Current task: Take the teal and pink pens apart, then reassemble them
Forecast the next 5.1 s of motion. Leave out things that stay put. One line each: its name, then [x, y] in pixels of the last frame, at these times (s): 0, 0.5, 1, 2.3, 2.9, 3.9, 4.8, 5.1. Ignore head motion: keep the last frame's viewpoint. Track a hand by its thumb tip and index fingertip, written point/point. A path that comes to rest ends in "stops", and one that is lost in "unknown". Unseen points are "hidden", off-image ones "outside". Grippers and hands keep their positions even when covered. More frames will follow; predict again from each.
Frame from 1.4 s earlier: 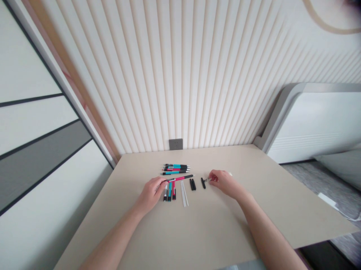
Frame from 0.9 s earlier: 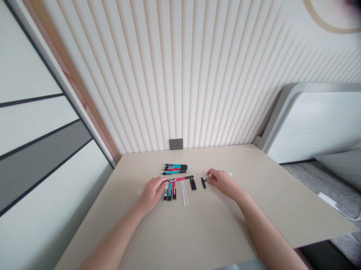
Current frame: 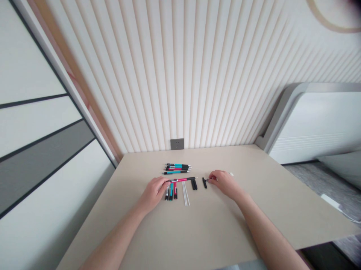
black pen grip: hidden hidden hidden hidden hidden [201, 186] [204, 193] [203, 196]
white ink refill: hidden hidden hidden hidden hidden [189, 180] [193, 192] [195, 193]
left hand: [169, 183]/[171, 185] [169, 183]/[171, 185] [169, 183]/[171, 184] [170, 186]/[171, 188] [170, 187]/[172, 187] [165, 182]/[167, 184] [166, 184]/[167, 187] [170, 187]/[169, 193]
right hand: [211, 180]/[210, 181] [211, 180]/[210, 180] [211, 181]/[209, 177] [193, 188]/[192, 184] [193, 189]/[190, 181] [197, 186]/[192, 183] [201, 192]/[201, 195] [201, 194]/[204, 198]

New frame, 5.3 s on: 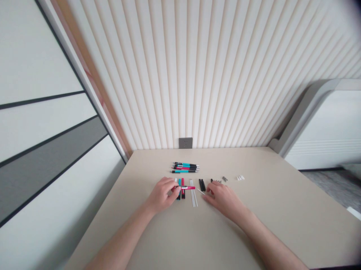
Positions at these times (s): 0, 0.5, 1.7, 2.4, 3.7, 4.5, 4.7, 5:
pink pen barrel: [187, 187] [190, 195] [168, 181] [174, 187] [175, 183] stops
black pen grip: [209, 195] hidden hidden [214, 201] [214, 201] [212, 198] [212, 197] [204, 200]
white ink refill: [201, 191] hidden [199, 190] [202, 194] [202, 194] [204, 192] [201, 191] [193, 196]
left hand: [180, 188]/[178, 193] [182, 191]/[181, 196] [164, 187]/[162, 191] [170, 187]/[175, 183] [171, 185]/[174, 184] [177, 186]/[181, 184] [180, 189]/[186, 182] [186, 196]/[190, 193]
right hand: [206, 194]/[209, 195] [195, 198]/[190, 196] [201, 190]/[198, 190] [208, 182]/[204, 182] [235, 175]/[233, 173] [210, 197]/[211, 199] [207, 195]/[208, 199] [198, 199]/[198, 200]

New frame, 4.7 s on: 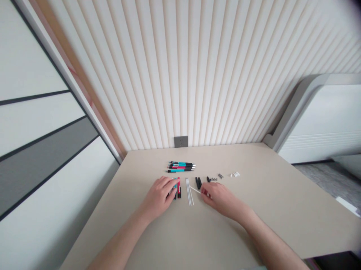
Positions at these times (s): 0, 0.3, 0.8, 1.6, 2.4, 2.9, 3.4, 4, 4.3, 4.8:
black pen grip: [208, 196] [200, 199] [205, 186] [202, 194] [203, 190] [195, 194] [191, 189] [199, 193] [198, 201] [195, 215]
white ink refill: [196, 191] [188, 196] [183, 181] [192, 189] [190, 191] stops
left hand: [175, 189]/[181, 182] [181, 196]/[185, 193] [173, 185]/[174, 184] [196, 204]/[194, 203] [194, 205]/[195, 197] [189, 196]/[191, 197] [184, 191]/[185, 191] [181, 189]/[184, 189] [183, 190]/[186, 191] [189, 195]/[190, 197]
right hand: [203, 194]/[204, 198] [194, 199]/[194, 200] [203, 185]/[201, 189] [198, 193]/[196, 195] [199, 190]/[195, 190] [192, 196]/[190, 188] [194, 192]/[189, 188] [200, 186]/[202, 193] [197, 197]/[206, 202] [194, 196]/[193, 198]

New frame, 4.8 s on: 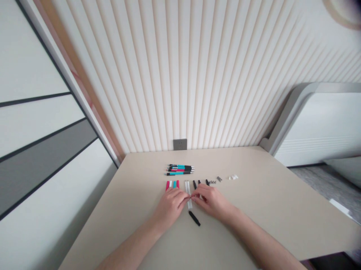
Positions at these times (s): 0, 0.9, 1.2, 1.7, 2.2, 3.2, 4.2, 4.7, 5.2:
black pen grip: [195, 218] [192, 224] [193, 213] [184, 189] [189, 193] [198, 188] [198, 188] [198, 189] [197, 186]
left hand: [189, 198]/[190, 200] [189, 223]/[190, 222] [189, 213]/[191, 212] [182, 193]/[183, 192] [189, 199]/[188, 200] [184, 197]/[186, 201] stops
right hand: [194, 199]/[192, 201] [223, 176]/[225, 181] [224, 176]/[224, 181] [213, 175]/[210, 178] [192, 195]/[189, 190] [206, 182]/[203, 185] [206, 188]/[203, 189] [200, 193]/[197, 188] [206, 189]/[204, 185]

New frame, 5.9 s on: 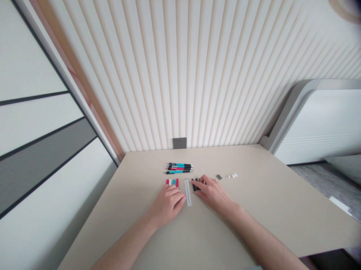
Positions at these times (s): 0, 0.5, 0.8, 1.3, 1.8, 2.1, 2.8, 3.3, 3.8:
teal pen: [178, 173] [178, 173] [178, 173] [179, 172] [178, 173] [178, 174] [184, 178] [186, 179] [185, 181]
left hand: [184, 197]/[183, 203] [180, 192]/[181, 196] [168, 181]/[171, 180] [163, 177]/[170, 171] [165, 177]/[168, 175] [164, 176]/[166, 177] [168, 178]/[169, 178] [173, 185]/[176, 179] [171, 184]/[175, 181]
right hand: [198, 191]/[193, 183] [199, 189]/[194, 189] [200, 190]/[196, 190] [201, 190]/[196, 189] [200, 190]/[195, 187] [199, 191]/[194, 189] [204, 178]/[200, 180] [204, 176]/[203, 186] [202, 179]/[201, 187]

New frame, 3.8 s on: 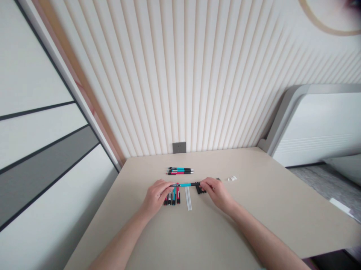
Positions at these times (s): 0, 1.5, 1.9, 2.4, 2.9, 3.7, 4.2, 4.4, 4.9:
left hand: [172, 188]/[175, 186] [170, 185]/[173, 183] [170, 184]/[172, 181] [170, 185]/[173, 182] [171, 185]/[174, 182] [176, 192]/[179, 189] [176, 191]/[175, 199] [174, 189]/[176, 191] [173, 189]/[176, 187]
right hand: [202, 183]/[201, 191] [208, 177]/[205, 177] [225, 171]/[222, 169] [219, 185]/[218, 184] [217, 184]/[215, 181] [198, 189]/[195, 191] [198, 189]/[196, 190] stops

